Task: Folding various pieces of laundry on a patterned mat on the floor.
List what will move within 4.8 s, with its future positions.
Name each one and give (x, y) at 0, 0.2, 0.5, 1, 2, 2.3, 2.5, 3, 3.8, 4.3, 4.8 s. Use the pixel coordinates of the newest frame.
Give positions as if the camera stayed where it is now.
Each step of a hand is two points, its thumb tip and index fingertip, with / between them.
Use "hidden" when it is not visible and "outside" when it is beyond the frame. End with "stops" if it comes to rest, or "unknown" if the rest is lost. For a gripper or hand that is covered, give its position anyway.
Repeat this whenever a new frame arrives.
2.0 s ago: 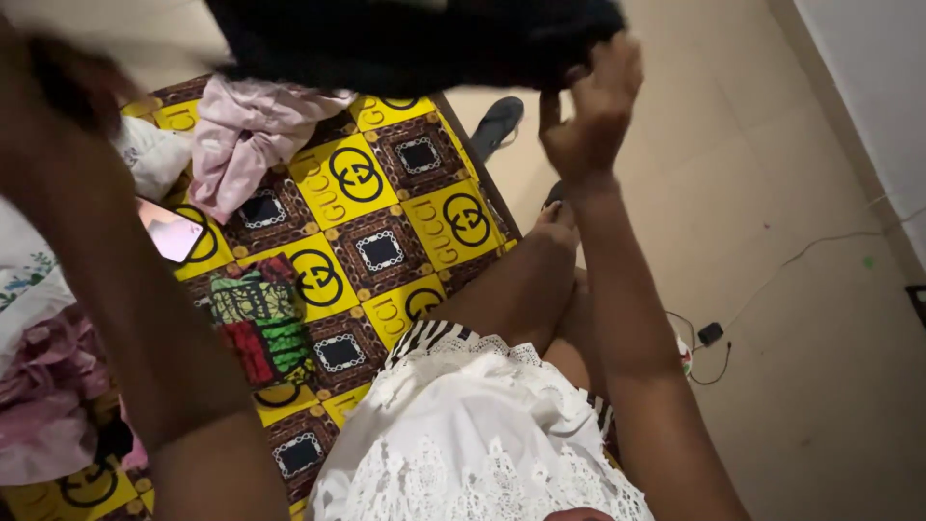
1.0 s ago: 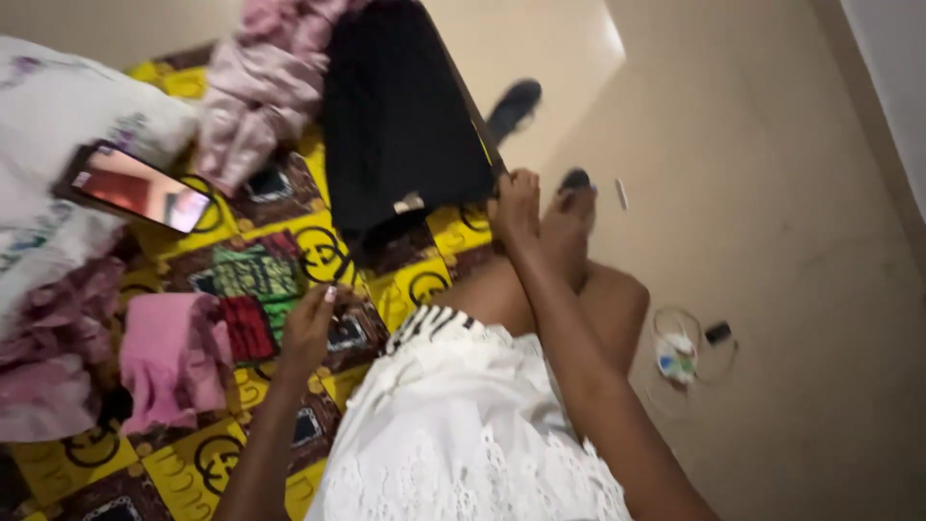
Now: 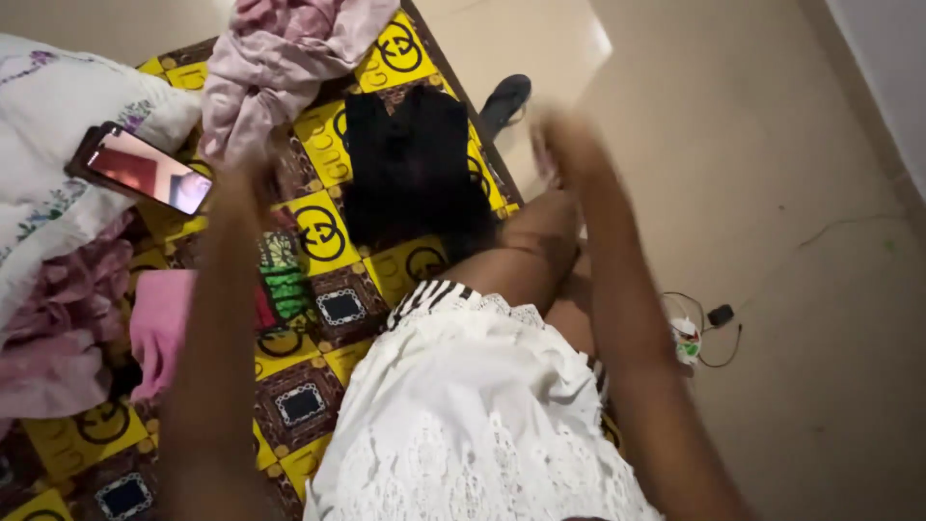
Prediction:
black camisole top: (412, 166) (374, 74) (381, 19) (416, 157) (436, 167) (423, 166) (419, 155) (415, 118) (424, 117) (434, 103) outside
left hand: (256, 156)/(278, 171) outside (94, 118)/(132, 141) (322, 314)/(324, 328) (385, 75)/(377, 67) (334, 54)/(335, 53) (311, 50)/(317, 48) (277, 14)/(275, 4) (237, 6)/(252, 2) outside outside
right hand: (559, 128)/(552, 149) outside (642, 118)/(638, 113) (541, 285)/(541, 289) (497, 119)/(495, 116) (490, 105)/(495, 98) (515, 78)/(518, 80) (572, 26)/(558, 25) (685, 39)/(683, 42) (614, 96)/(627, 76) (629, 116)/(645, 109)

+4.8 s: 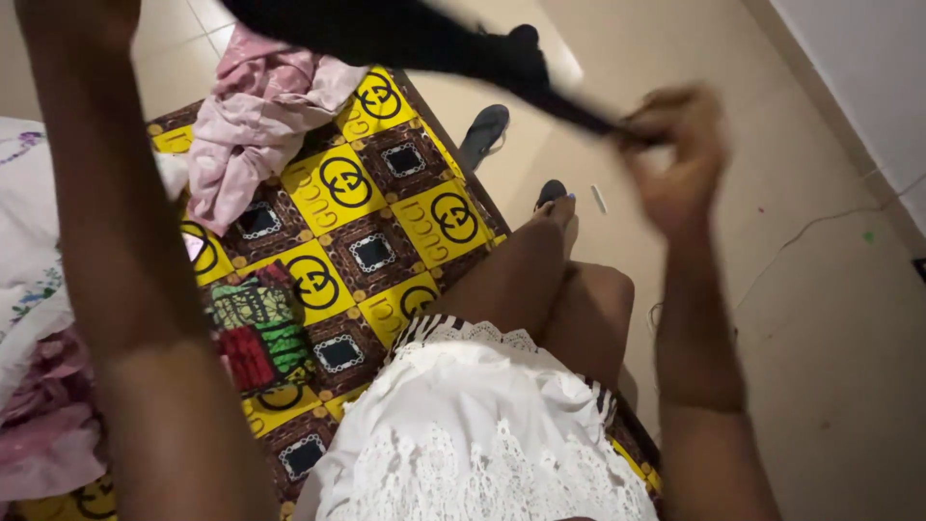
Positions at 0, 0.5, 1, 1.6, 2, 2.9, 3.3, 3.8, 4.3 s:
black camisole top: (398, 32) (362, 228) (371, 212) (387, 192) (392, 192) (384, 184) (395, 199) (397, 204) (386, 188)
left hand: outside (170, 235)/(181, 226) (208, 173)/(209, 164) (303, 93)/(296, 97) (309, 116)/(296, 118) (432, 261)/(434, 249) (442, 260)/(441, 254) (416, 260)/(422, 268) (445, 257)/(444, 226)
right hand: (608, 140)/(623, 132) (432, 345)/(428, 335) (460, 272)/(455, 264) (475, 200)/(482, 192) (473, 207)/(481, 199) (491, 183)/(533, 176) (502, 189)/(521, 169) (467, 183)/(471, 177) (454, 184)/(450, 173)

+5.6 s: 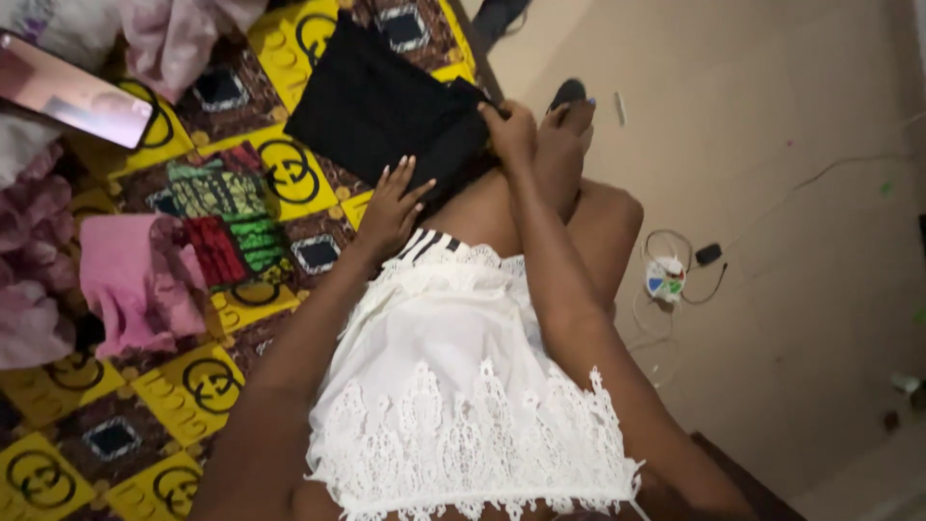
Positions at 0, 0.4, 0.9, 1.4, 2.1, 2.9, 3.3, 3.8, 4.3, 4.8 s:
black camisole top: (385, 116) (394, 121) (381, 112) (387, 113) (399, 125) (408, 130) (409, 129) (404, 111) stops
left hand: (420, 207)/(433, 183) (421, 206)/(434, 181) (366, 180)/(379, 183) (398, 184)/(387, 165) (382, 180)/(371, 170) (428, 47)/(421, 35) outside (426, 194)/(412, 164) (418, 211)/(422, 166) (418, 209)/(411, 160)
right hand: (479, 110)/(492, 120) (488, 93)/(498, 110) (441, 75)/(448, 61) (433, 107)/(458, 79) (452, 120)/(467, 84) (453, 123)/(467, 99) (452, 118)/(468, 98) (455, 100)/(470, 84) (481, 99)/(485, 88) (458, 110)/(489, 91)

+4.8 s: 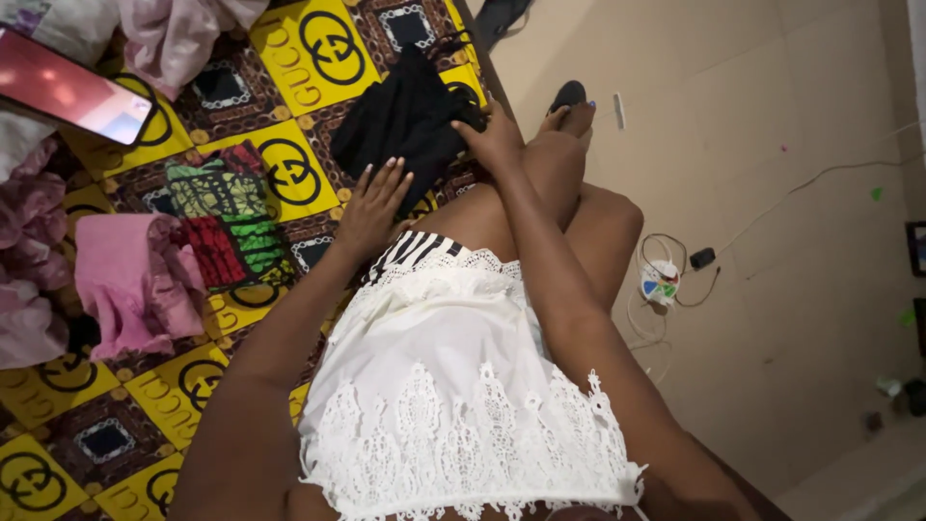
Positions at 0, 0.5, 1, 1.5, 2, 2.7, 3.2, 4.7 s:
black camisole top: (401, 123) (413, 132) (407, 130) (411, 137) (407, 137) (417, 128) (429, 139) (419, 150)
left hand: (414, 222)/(409, 172) (411, 208)/(416, 175) (397, 196)/(406, 175) (385, 203)/(387, 191) (361, 170)/(373, 182) (376, 148)/(351, 129) (440, 119)/(427, 107) (406, 130)/(412, 116)
right hand: (457, 123)/(490, 104) (472, 116)/(492, 97) (455, 97)/(462, 70) (478, 142)/(451, 88) (443, 101)/(454, 81) (467, 89)/(477, 74) (477, 94)/(479, 87) (473, 90)/(472, 60)

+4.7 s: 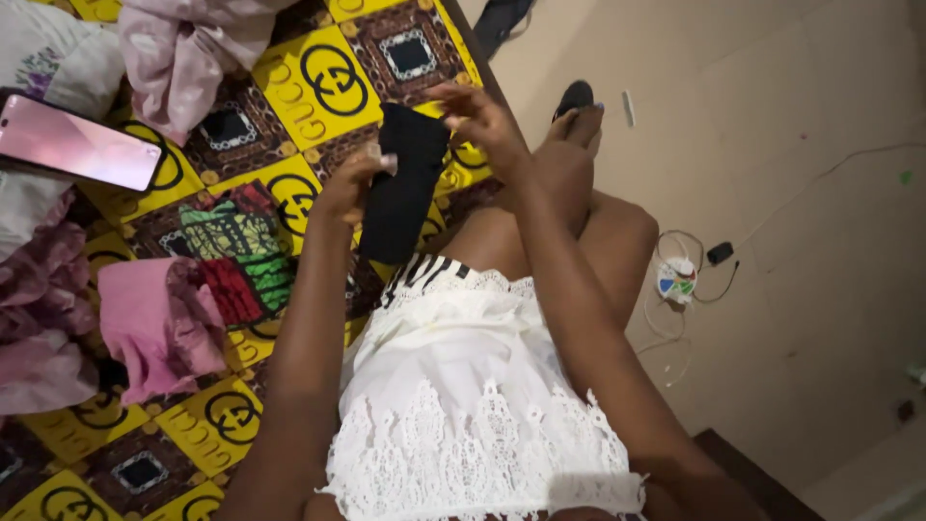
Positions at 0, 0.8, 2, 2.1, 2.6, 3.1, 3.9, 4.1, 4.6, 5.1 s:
black camisole top: (405, 181) (414, 43) (406, 154) (404, 152) (399, 142) (408, 158) (419, 153) (417, 152) (416, 168) (408, 173)
left hand: (389, 163)/(395, 147) (395, 93)/(389, 32) (443, 146)/(427, 98) (437, 139)/(419, 94) (429, 107)/(392, 70) (365, 117)/(346, 108) (404, 169)/(399, 133) (397, 164)/(399, 138) (381, 161)/(405, 146) (401, 157)/(377, 135)
right hand: (452, 119)/(448, 88) (475, 73)/(471, 52) (398, 186)/(394, 139) (401, 187)/(396, 142) (397, 196)/(407, 146) (417, 140)/(424, 115) (425, 139)/(420, 114) (433, 150)/(424, 123) (453, 156)/(425, 155) (418, 177)/(415, 138)

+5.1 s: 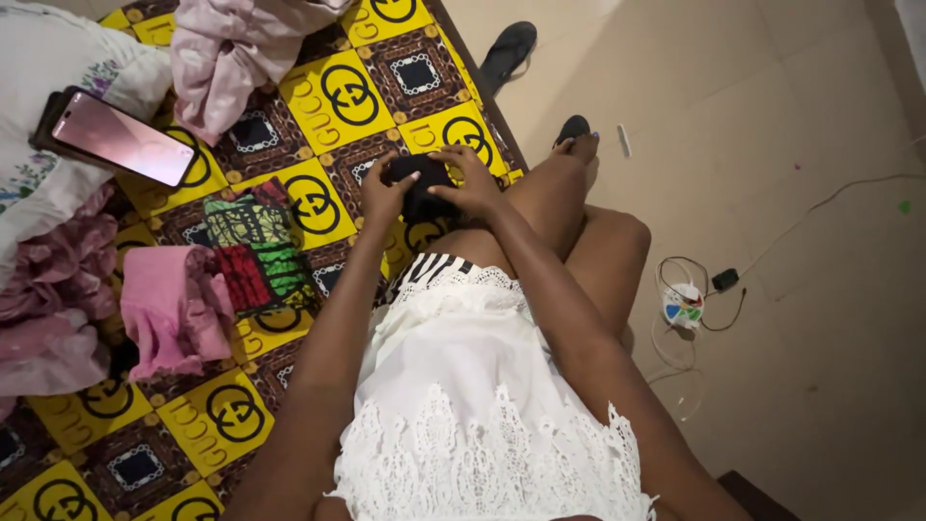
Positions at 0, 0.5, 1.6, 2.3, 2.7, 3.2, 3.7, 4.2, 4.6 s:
black camisole top: (422, 188) (429, 176) (416, 158) (391, 149) (394, 158) (364, 143) (364, 137) (379, 140) (356, 163)
left hand: (416, 173)/(395, 153) (445, 189)/(426, 149) (421, 171)/(404, 147) (368, 153)/(389, 138) (371, 160)/(400, 144) (339, 149)/(370, 126) (331, 138)/(369, 114) (345, 141)/(385, 123) (325, 161)/(365, 144)
right hand: (432, 191)/(430, 154) (439, 185)/(436, 148) (435, 156)/(443, 138) (462, 200)/(462, 191) (438, 176)/(434, 149) (442, 199)/(438, 162) (433, 199)/(431, 183) (434, 201)/(429, 170) (468, 191)/(461, 181)

